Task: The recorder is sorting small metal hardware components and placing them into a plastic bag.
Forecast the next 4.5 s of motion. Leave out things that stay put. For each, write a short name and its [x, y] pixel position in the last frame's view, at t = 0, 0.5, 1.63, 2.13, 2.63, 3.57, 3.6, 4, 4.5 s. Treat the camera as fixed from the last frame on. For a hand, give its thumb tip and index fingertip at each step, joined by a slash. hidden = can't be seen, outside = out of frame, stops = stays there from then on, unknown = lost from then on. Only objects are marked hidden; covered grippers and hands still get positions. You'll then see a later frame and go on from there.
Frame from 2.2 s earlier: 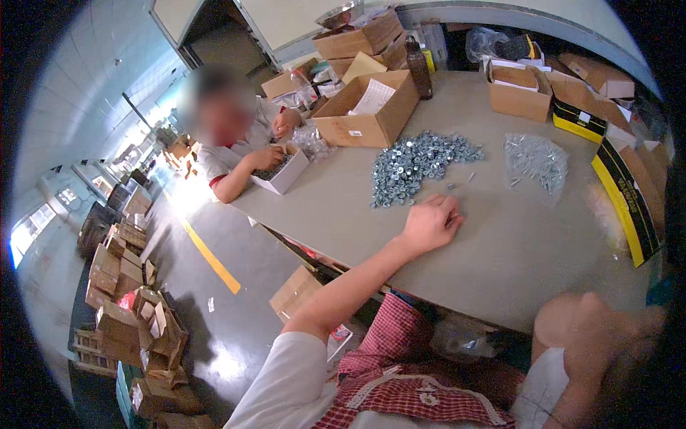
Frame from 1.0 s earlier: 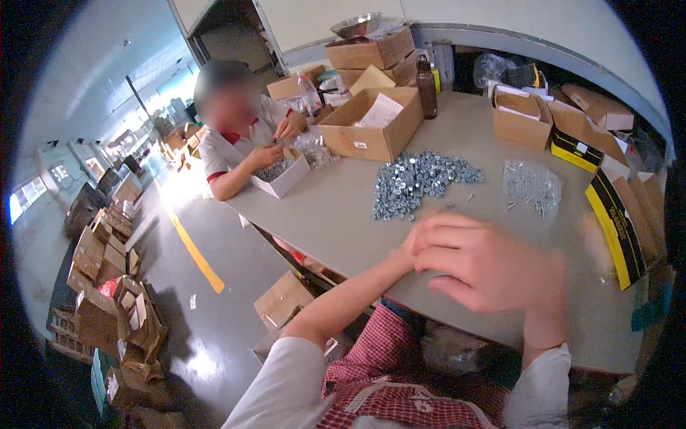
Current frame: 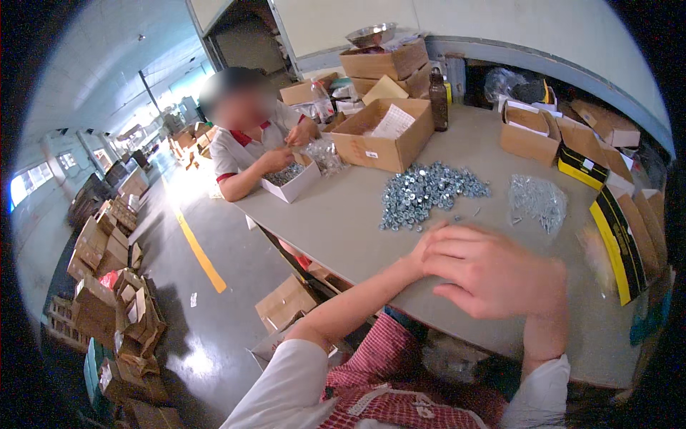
left hand: [459, 262]/[471, 239] [462, 248]/[455, 241] stops
right hand: [445, 294]/[425, 269] [432, 345]/[415, 326] [434, 332]/[430, 311] [440, 331]/[441, 308] [442, 330]/[440, 307] [442, 326]/[445, 303] [442, 326]/[445, 303] [443, 328]/[445, 303] [449, 325]/[442, 297]

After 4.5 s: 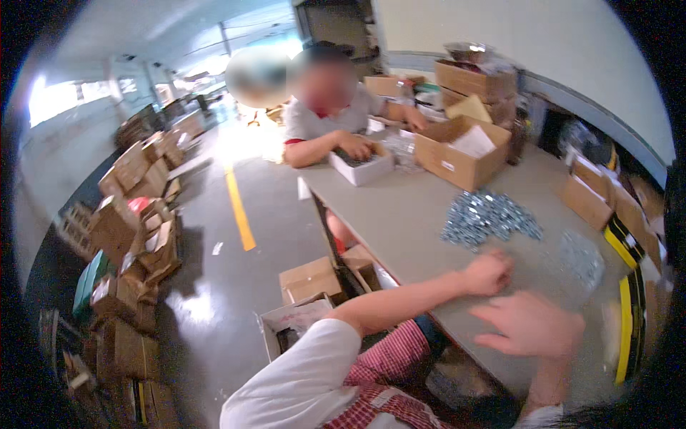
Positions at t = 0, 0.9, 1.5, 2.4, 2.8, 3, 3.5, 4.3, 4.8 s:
right hand: [480, 346]/[480, 318] [485, 314]/[475, 266] [522, 342]/[525, 317] [459, 334]/[475, 258] [467, 330]/[472, 242] [461, 330]/[471, 240] [468, 330]/[475, 244] [467, 338]/[455, 273] [480, 339]/[470, 272]

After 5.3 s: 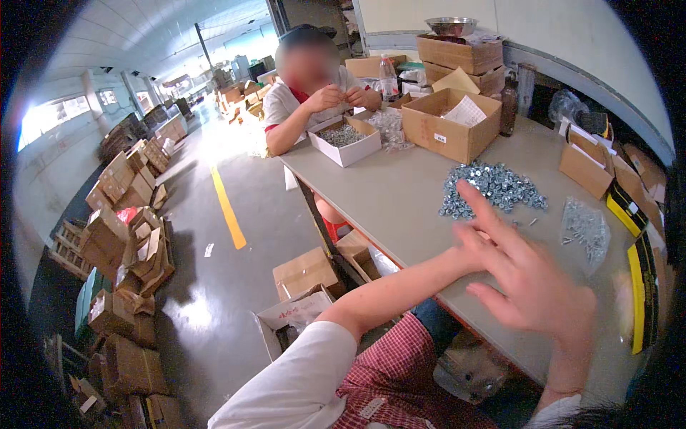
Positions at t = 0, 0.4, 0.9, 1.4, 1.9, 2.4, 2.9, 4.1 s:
right hand: [482, 290]/[467, 234] [480, 370]/[469, 332] [485, 361]/[480, 324] [489, 360]/[486, 327] [487, 348]/[478, 312] [487, 351]/[480, 316] stops

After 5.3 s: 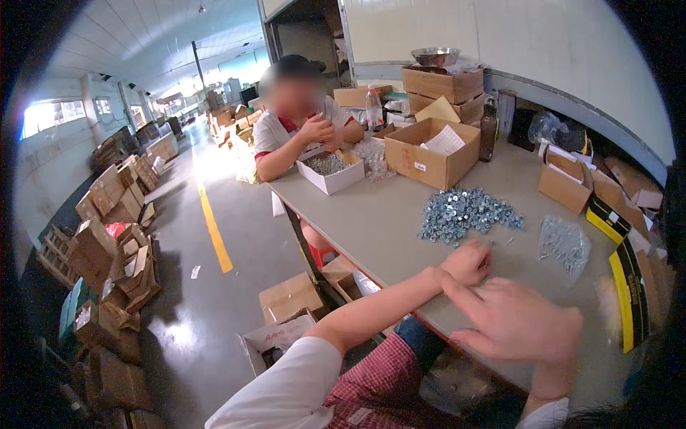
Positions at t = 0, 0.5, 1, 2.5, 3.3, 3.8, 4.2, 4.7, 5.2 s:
left hand: [487, 268]/[486, 260] [487, 267]/[486, 261] [491, 257]/[491, 253] [490, 272]/[487, 262] [485, 277]/[488, 264] [480, 263]/[480, 255] [458, 220]/[454, 219] [440, 266]/[431, 261] [444, 270]/[434, 267]
right hand: [455, 338]/[447, 273] [458, 332]/[443, 262] [456, 313]/[465, 289] [458, 349]/[455, 323] [462, 302]/[458, 292] [466, 264]/[465, 265] [503, 231]/[498, 211] [489, 246]/[486, 225] [474, 264]/[476, 239]

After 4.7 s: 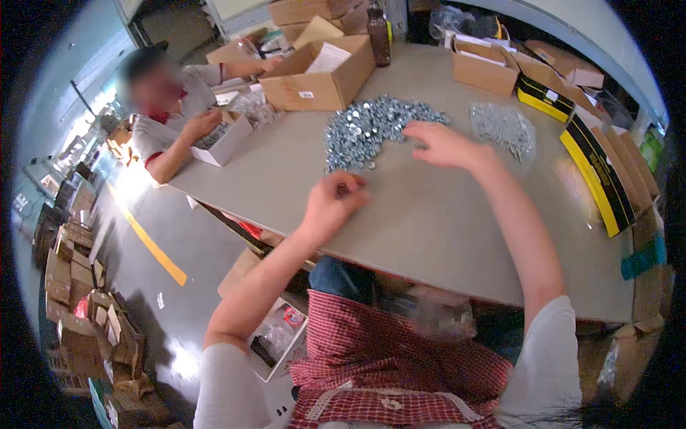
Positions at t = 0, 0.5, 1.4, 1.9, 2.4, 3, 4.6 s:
small bunch of metal nuts: hidden hidden [457, 184] [449, 186] [462, 217] [460, 217] hidden
small clear plastic bag: [343, 191] [349, 198] [341, 193] [327, 192] [376, 323] [427, 327] [425, 327]
left hand: [363, 196]/[351, 194] [368, 201]/[355, 201] [361, 190]/[350, 193] [352, 185]/[341, 191] [393, 336]/[383, 329] [449, 333]/[445, 311] [448, 329]/[441, 314]
right hand: [414, 155]/[403, 133] [403, 180]/[395, 151] [439, 155]/[431, 137] [451, 184]/[441, 166] [486, 236]/[469, 195] [475, 234]/[463, 196] [507, 171]/[493, 165]

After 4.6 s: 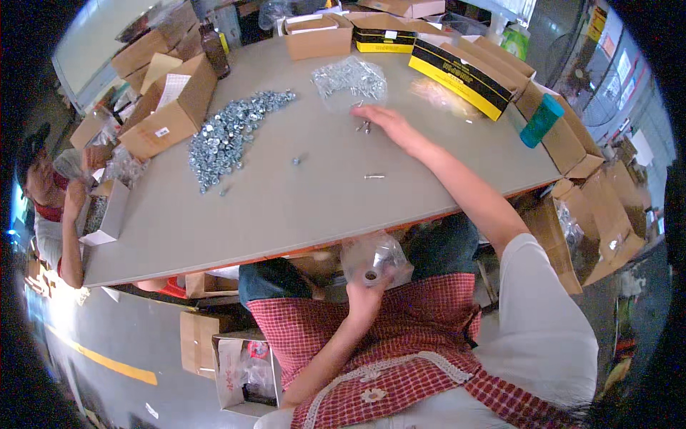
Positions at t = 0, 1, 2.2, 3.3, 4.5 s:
silver screw: [360, 129] [340, 142] [340, 142] hidden hidden
silver screw: [368, 127] [376, 152] [376, 152] [328, 113] hidden
left hand: [391, 272]/[377, 264] [396, 273]/[388, 266] [400, 276]/[391, 268] [397, 278]/[386, 267] [389, 272]/[381, 263]
right hand: [366, 110]/[353, 113] [362, 119]/[356, 104] [267, 257]/[242, 219] [300, 142]/[300, 122] [397, 191]/[399, 232]

